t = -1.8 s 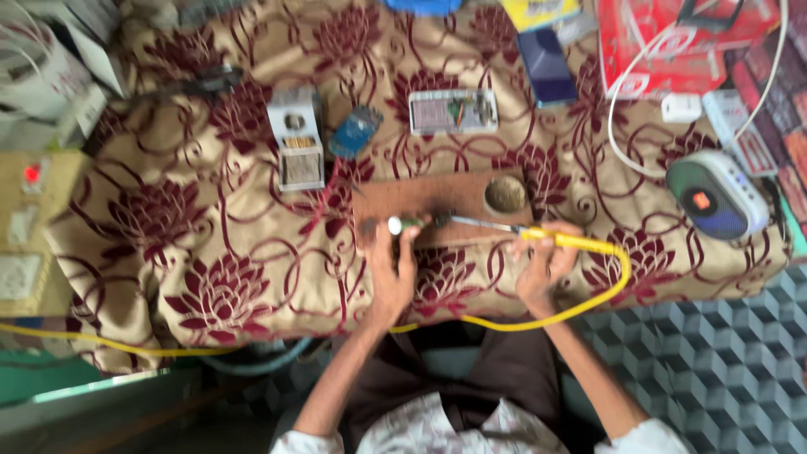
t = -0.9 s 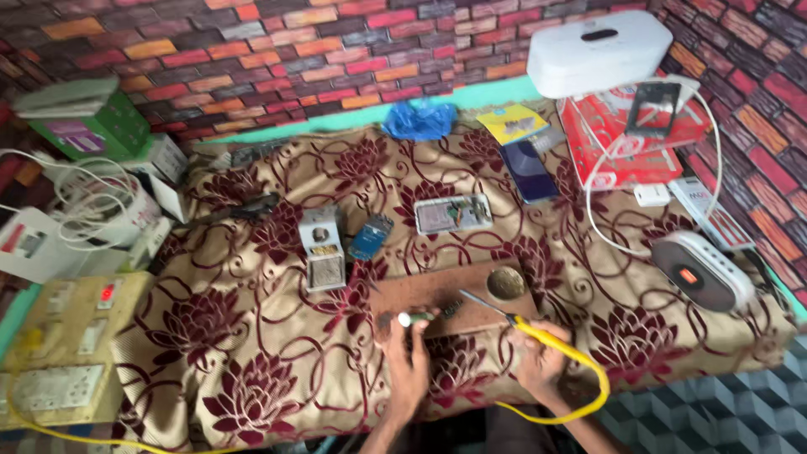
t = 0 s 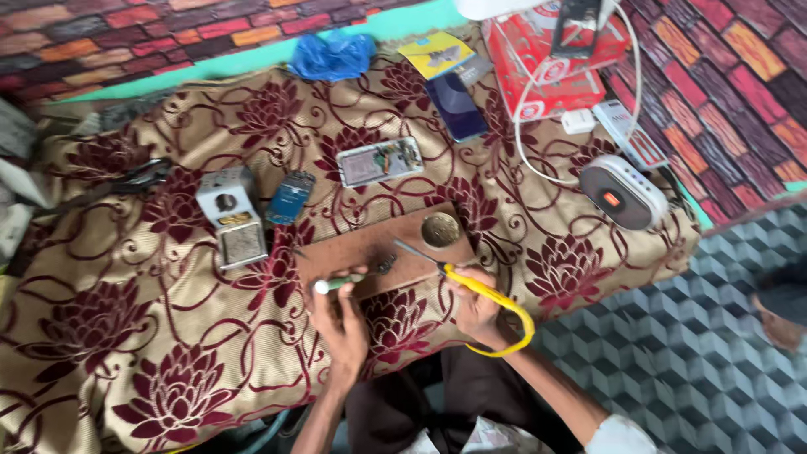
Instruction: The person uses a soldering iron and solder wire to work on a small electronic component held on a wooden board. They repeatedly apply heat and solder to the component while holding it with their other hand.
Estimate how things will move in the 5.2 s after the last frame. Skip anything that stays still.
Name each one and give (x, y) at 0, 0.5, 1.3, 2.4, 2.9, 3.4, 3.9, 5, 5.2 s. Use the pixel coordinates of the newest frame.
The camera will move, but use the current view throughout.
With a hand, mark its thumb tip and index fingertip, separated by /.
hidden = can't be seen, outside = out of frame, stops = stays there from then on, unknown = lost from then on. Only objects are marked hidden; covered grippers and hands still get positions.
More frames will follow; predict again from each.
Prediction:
yellow soldering iron: (455, 276) (508, 245) (501, 250) (468, 272) (470, 274) (470, 274) (476, 278) (456, 270) (452, 269)
green and white screwdriver: (343, 280) (331, 283) (338, 280) (353, 264) (357, 272) stops
left hand: (344, 281)/(350, 276) (337, 284)/(337, 277) (340, 283)/(342, 277) (341, 326)/(355, 264) (290, 437)/(286, 450) (262, 416)/(261, 403) (295, 396)/(298, 378) outside outside
right hand: (461, 282)/(465, 271) (519, 253)/(516, 240) (516, 256)/(511, 244) (475, 276)/(471, 267) (479, 278)/(475, 266) (476, 281)/(476, 267) (484, 284)/(482, 270) (467, 275)/(466, 262) (464, 276)/(463, 263)

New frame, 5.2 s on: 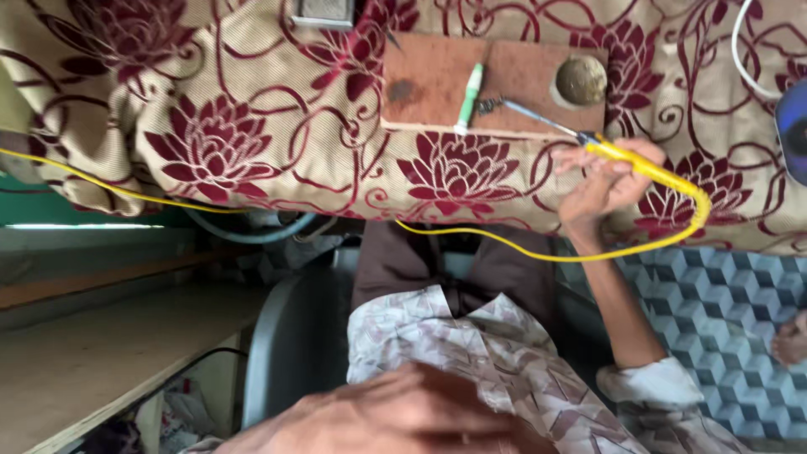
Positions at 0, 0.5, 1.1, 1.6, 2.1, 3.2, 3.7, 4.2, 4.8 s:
yellow soldering iron: (605, 149) (603, 152) (603, 154) (606, 149) (609, 156) (622, 173) (662, 165) (671, 160) (647, 155)
left hand: outside/(524, 445) outside outside outside outside (273, 305)/(287, 272) (292, 222)/(275, 202) (318, 232)/(308, 210) (481, 130)/(447, 115)
right hand: (624, 162)/(620, 147) (623, 168)/(617, 150) (625, 170)/(622, 149) (623, 168)/(624, 146) (623, 173)/(624, 151) (635, 189)/(634, 168) (679, 181)/(676, 162) (692, 178)/(684, 162) (666, 164)/(656, 149)

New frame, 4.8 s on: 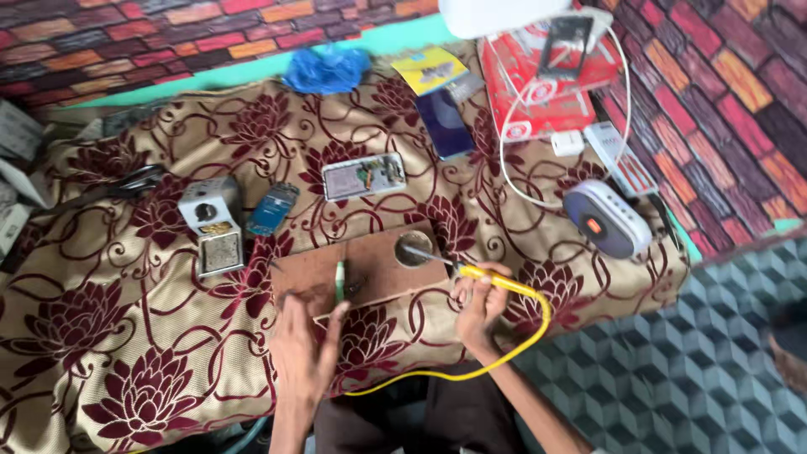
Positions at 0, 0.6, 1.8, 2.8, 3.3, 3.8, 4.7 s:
yellow soldering iron: (474, 272) (477, 264) (460, 281) (456, 293) (454, 282) stops
green and white screwdriver: (339, 280) (339, 280) (317, 292) (321, 286) (309, 291) stops
left hand: (344, 305)/(315, 305) (337, 328)/(327, 316) (305, 301)/(308, 289) (307, 291)/(311, 287) (296, 299)/(302, 284) (298, 294)/(305, 277) (304, 297)/(308, 274)
right hand: (487, 275)/(479, 265) (493, 274)/(486, 258) (475, 285)/(469, 276) (469, 300)/(464, 289) (473, 292)/(466, 275) stops

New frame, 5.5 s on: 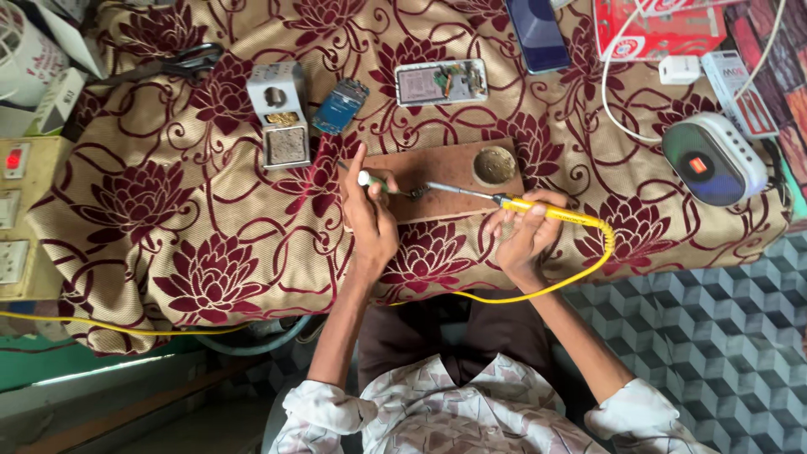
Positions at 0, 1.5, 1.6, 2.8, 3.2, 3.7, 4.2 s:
green and white screwdriver: (376, 182) (385, 187) (385, 185) (388, 190) (387, 187) (390, 190) (393, 194)
left hand: (372, 182)/(360, 146) (390, 187)/(359, 156) (388, 187)/(361, 155) (389, 189)/(369, 156) (389, 188)/(370, 158) (393, 193)/(371, 163) (397, 198)/(374, 166)
right hand: (540, 207)/(528, 198) (517, 206)/(510, 203) (518, 204)/(510, 201) (524, 208)/(515, 206) (515, 209)/(508, 207) stops

